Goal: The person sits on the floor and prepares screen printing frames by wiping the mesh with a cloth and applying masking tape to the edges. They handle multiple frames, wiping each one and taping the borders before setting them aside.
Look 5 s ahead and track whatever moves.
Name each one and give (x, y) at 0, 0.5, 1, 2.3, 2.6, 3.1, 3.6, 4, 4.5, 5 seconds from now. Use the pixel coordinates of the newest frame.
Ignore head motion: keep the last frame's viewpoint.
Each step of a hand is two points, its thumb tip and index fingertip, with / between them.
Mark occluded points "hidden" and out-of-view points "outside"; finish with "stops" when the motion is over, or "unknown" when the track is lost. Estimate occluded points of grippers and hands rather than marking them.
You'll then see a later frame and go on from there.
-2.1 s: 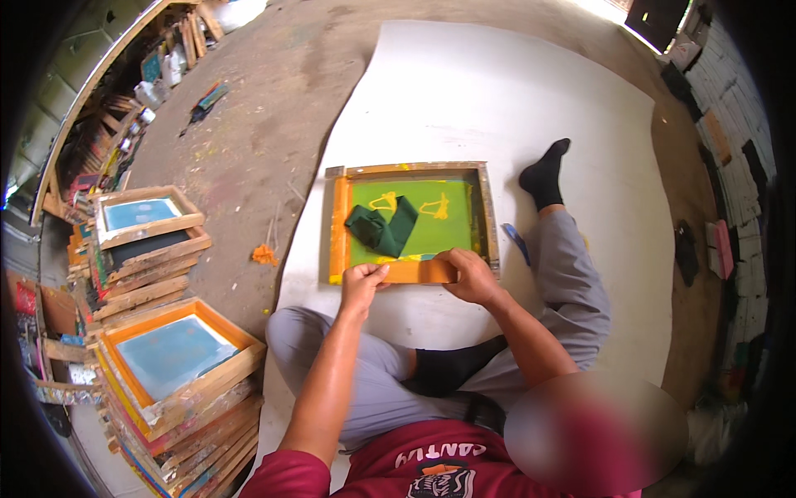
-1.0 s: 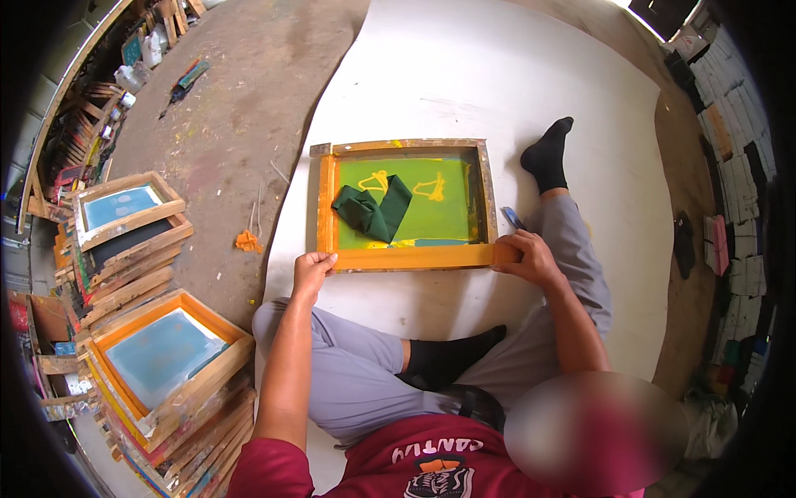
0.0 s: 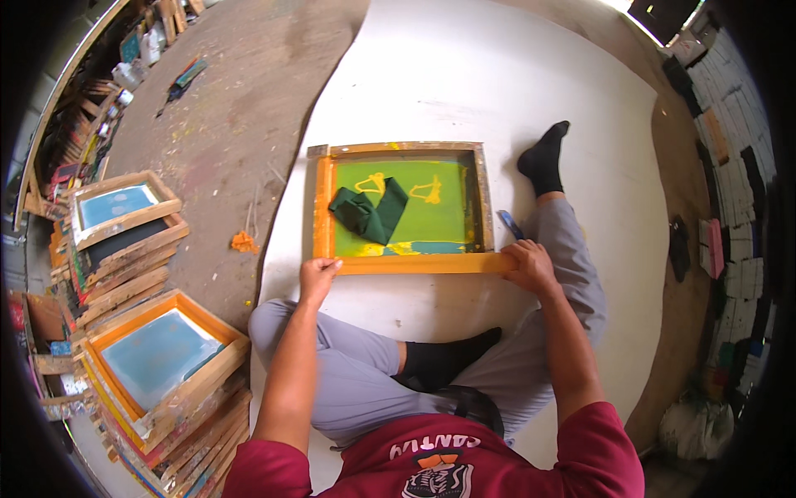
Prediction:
blue utility knife: (511, 225) (511, 225) (511, 225) (508, 220) (507, 222) (507, 250) (488, 260) (489, 264) (508, 256) (526, 247)
right hand: (504, 275)/(505, 252) (502, 274)/(507, 249) (503, 272)/(507, 254) (506, 224)/(512, 221) (511, 223)/(517, 219) (505, 256)/(511, 240) (493, 277)/(491, 250) (491, 282)/(491, 256) (506, 266)/(514, 245) (518, 264)/(524, 254)

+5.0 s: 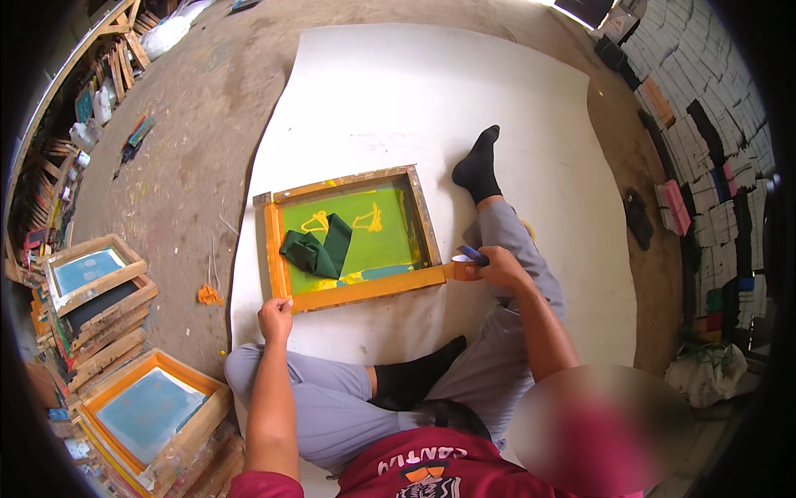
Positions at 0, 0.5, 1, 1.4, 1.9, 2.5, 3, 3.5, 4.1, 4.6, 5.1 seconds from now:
roll of orange-brown tape: (465, 268) (453, 194) (458, 198) stops
strip of orange-brown tape: (369, 289) (333, 287) (349, 283) (310, 255) (294, 243) (302, 250) (319, 237) (304, 274) (343, 320) (376, 308) (388, 338)
blue utility knife: (474, 255) (456, 199) (456, 242) stops
left hand: (290, 300)/(286, 304) (273, 285)/(270, 289) (309, 265)/(302, 263) (276, 246)/(271, 242) (177, 235)/(179, 238) (200, 263)/(202, 265) (254, 269)/(261, 271) (256, 263)/(260, 268) (355, 300)/(356, 283) (376, 298)/(380, 287) (370, 306)/(393, 302)
right hand: (470, 273)/(475, 261) (451, 207)/(459, 200) (411, 235)/(417, 218) (341, 273)/(340, 263) (393, 254)/(396, 249) (412, 235)/(412, 240) (398, 198)/(407, 194) (369, 216)/(375, 209) (347, 290)/(351, 246) (405, 282)/(403, 274) (428, 269)/(426, 281)

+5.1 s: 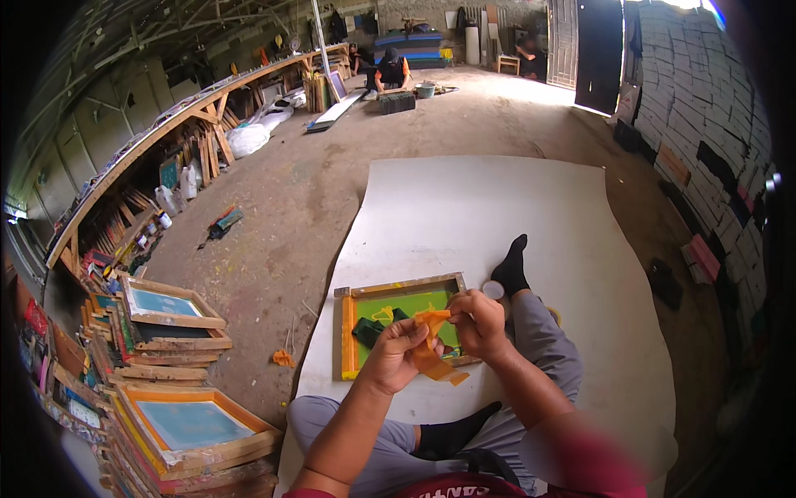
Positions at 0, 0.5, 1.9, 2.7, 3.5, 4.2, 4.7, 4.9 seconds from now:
strip of orange-brown tape: (430, 349) (417, 369) (435, 370) (439, 348) (426, 344) (440, 329) (430, 342) (431, 341)
left hand: (421, 324)/(434, 324) (404, 352)/(421, 351) (425, 376)/(440, 380) (432, 359)/(429, 356) (432, 354)/(431, 320) (410, 366)/(408, 356) (369, 370)/(367, 368) (372, 358)/(369, 360)
right hand: (457, 310)/(454, 312) (473, 296)/(474, 287) (465, 319)/(464, 324) (471, 334)/(457, 320) (461, 307)/(464, 305) (487, 274)/(487, 269) (498, 301)/(500, 294) (498, 310)/(503, 305)

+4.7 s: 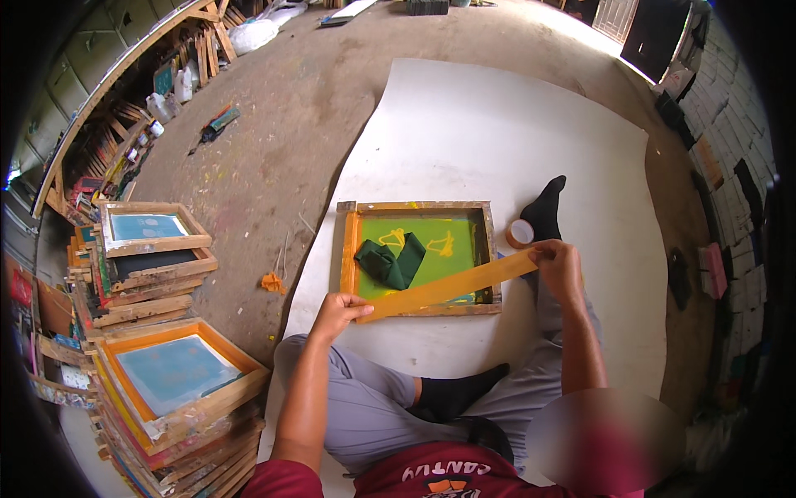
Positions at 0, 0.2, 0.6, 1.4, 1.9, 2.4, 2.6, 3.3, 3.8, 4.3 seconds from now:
strip of orange-brown tape: (448, 286) (447, 282) (454, 284) (434, 283) (428, 288) (424, 290) stops
left hand: (371, 309)/(368, 305) (375, 292)/(372, 293) (389, 284)/(384, 286) (359, 281)/(356, 282) (351, 287)/(350, 283) (347, 288)/(344, 289) (348, 292)/(347, 289) (347, 294)/(344, 292) (348, 291)/(341, 280) (349, 293)/(343, 292)
right hand: (534, 253)/(537, 245) (528, 261)/(533, 255) (526, 272)/(531, 272) (513, 273)/(516, 275) (505, 281)/(507, 280) (502, 283)/(504, 283) (501, 286)/(503, 287) stops

